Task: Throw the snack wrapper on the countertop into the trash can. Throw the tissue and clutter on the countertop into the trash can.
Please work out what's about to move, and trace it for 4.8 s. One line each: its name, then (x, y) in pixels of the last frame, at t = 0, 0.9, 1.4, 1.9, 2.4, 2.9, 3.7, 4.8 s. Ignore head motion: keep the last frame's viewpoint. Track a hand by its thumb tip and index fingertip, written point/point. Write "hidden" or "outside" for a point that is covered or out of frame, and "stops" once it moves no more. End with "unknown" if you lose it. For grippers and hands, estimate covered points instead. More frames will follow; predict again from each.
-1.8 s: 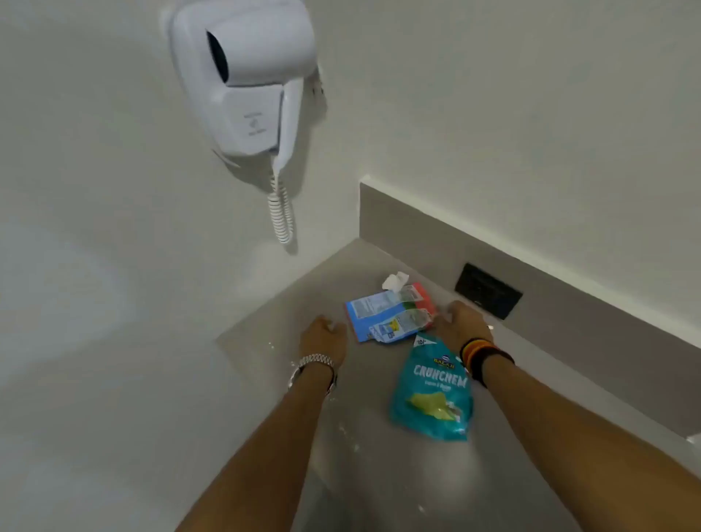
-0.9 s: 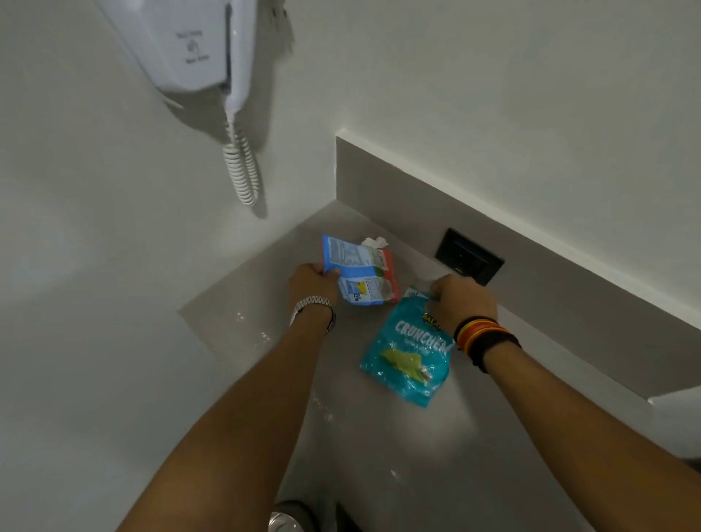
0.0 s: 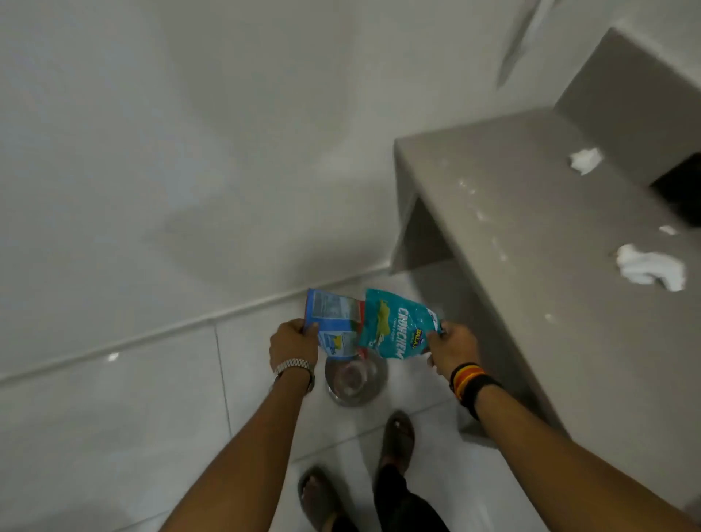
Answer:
blue snack wrapper: (335, 322) hidden hidden hidden hidden hidden (331, 353) hidden
teal Crunchem snack bag: (399, 326) (358, 377) stops
small crumpled tissue: (585, 160) (585, 160) (585, 160) (585, 160) (598, 158) (565, 153) (330, 370) hidden
large crumpled tissue: (651, 267) (651, 267) (651, 267) (636, 265) (635, 278) (572, 219) (379, 368) hidden
left hand: (314, 325)/(318, 335) (346, 338)/(335, 311) (421, 250)/(427, 189) (576, 213)/(599, 184) (584, 166)/(611, 156) (555, 150)/(560, 157) (325, 368)/(334, 363) (436, 237)/(435, 220)
right hand: (435, 337)/(425, 340) (371, 346)/(377, 319) (468, 269)/(519, 223) (676, 259)/(686, 255) (686, 248)/(671, 256) (629, 199)/(612, 189) (375, 357)/(371, 353) (497, 249)/(518, 203)

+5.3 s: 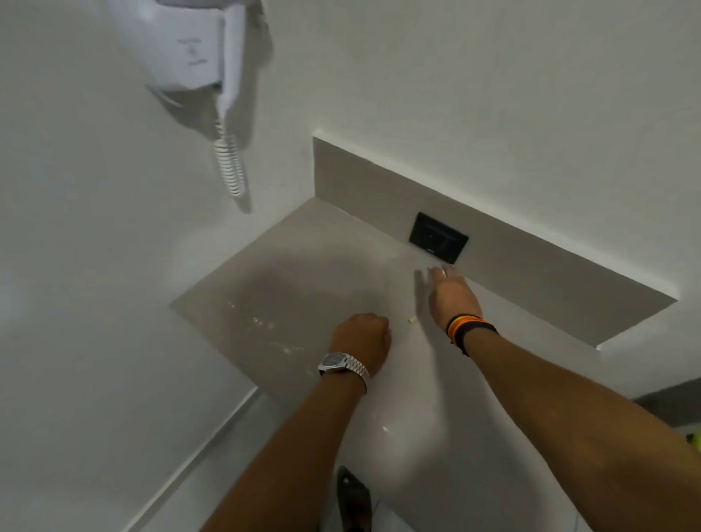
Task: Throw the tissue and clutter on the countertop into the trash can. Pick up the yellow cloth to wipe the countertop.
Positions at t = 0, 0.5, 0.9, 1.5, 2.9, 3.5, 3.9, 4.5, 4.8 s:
small white scrap: (444, 272) (415, 289) (389, 304) (259, 530) hidden hidden hidden hidden hidden
yellow cloth: outside outside outside outside outside (699, 467) (643, 457) (465, 422) (496, 407)
left hand: (387, 325)/(382, 327) (404, 324)/(405, 320) (363, 343)/(351, 341) outside outside/(348, 486) outside outside outside/(440, 525) outside
right hand: (443, 295)/(434, 268) (437, 280)/(429, 274) (393, 308)/(389, 304) outside (460, 497)/(469, 432) outside outside (519, 436)/(518, 393) (415, 485)/(414, 433)

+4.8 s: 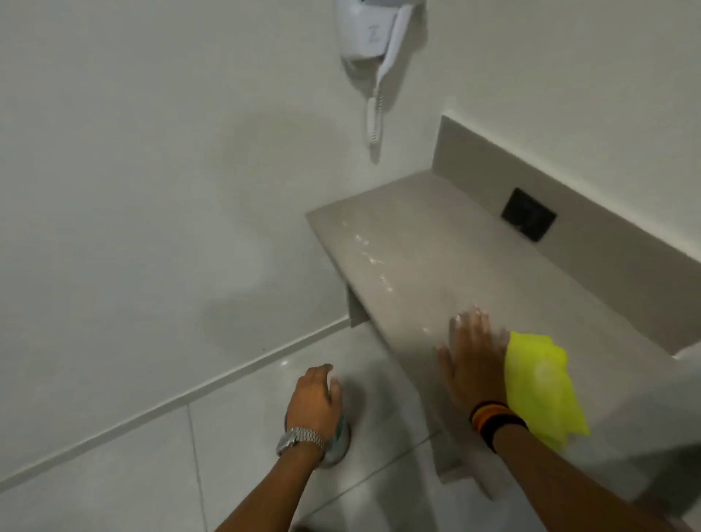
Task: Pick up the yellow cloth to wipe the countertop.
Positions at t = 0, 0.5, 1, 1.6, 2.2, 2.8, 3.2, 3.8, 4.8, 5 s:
yellow cloth: (542, 386) (542, 386) (542, 386) (542, 386) (528, 380) (461, 368) (404, 298) (336, 274) (333, 265) (316, 307)
round metal trash can: (334, 439) (334, 439) (319, 423) (279, 393) (337, 400) (342, 382) (328, 331) (300, 289) (294, 294) (281, 303)
left hand: (329, 377)/(328, 365) (278, 419)/(272, 416) (292, 424)/(292, 429) (231, 392)/(240, 410) (298, 406)/(305, 428) (306, 380)/(311, 395) (296, 323)/(302, 338) (269, 285)/(276, 300) (264, 297)/(270, 311) (249, 308)/(257, 323)
right hand: (431, 348)/(444, 325) (326, 407)/(340, 396) (340, 425)/(343, 422) (311, 389)/(315, 387) (508, 364)/(541, 351) (440, 333)/(475, 330) (377, 252)/(403, 252) (301, 248)/(305, 233) (300, 248)/(298, 233) (290, 271)/(291, 260)

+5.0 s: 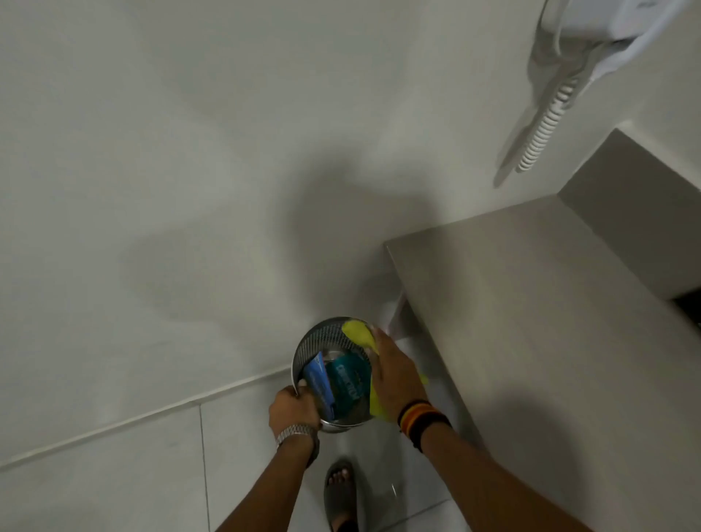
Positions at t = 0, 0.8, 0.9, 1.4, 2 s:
yellow cloth: (375, 364) outside outside outside outside
round metal trash can: (340, 373) (346, 507) (352, 511) (351, 506) outside
left hand: (299, 382)/(308, 403) outside (330, 531)/outside (335, 512)/(321, 522) outside
right hand: (369, 354)/(368, 330) (401, 525)/(409, 504) (398, 526)/(404, 502) outside/(384, 518) outside

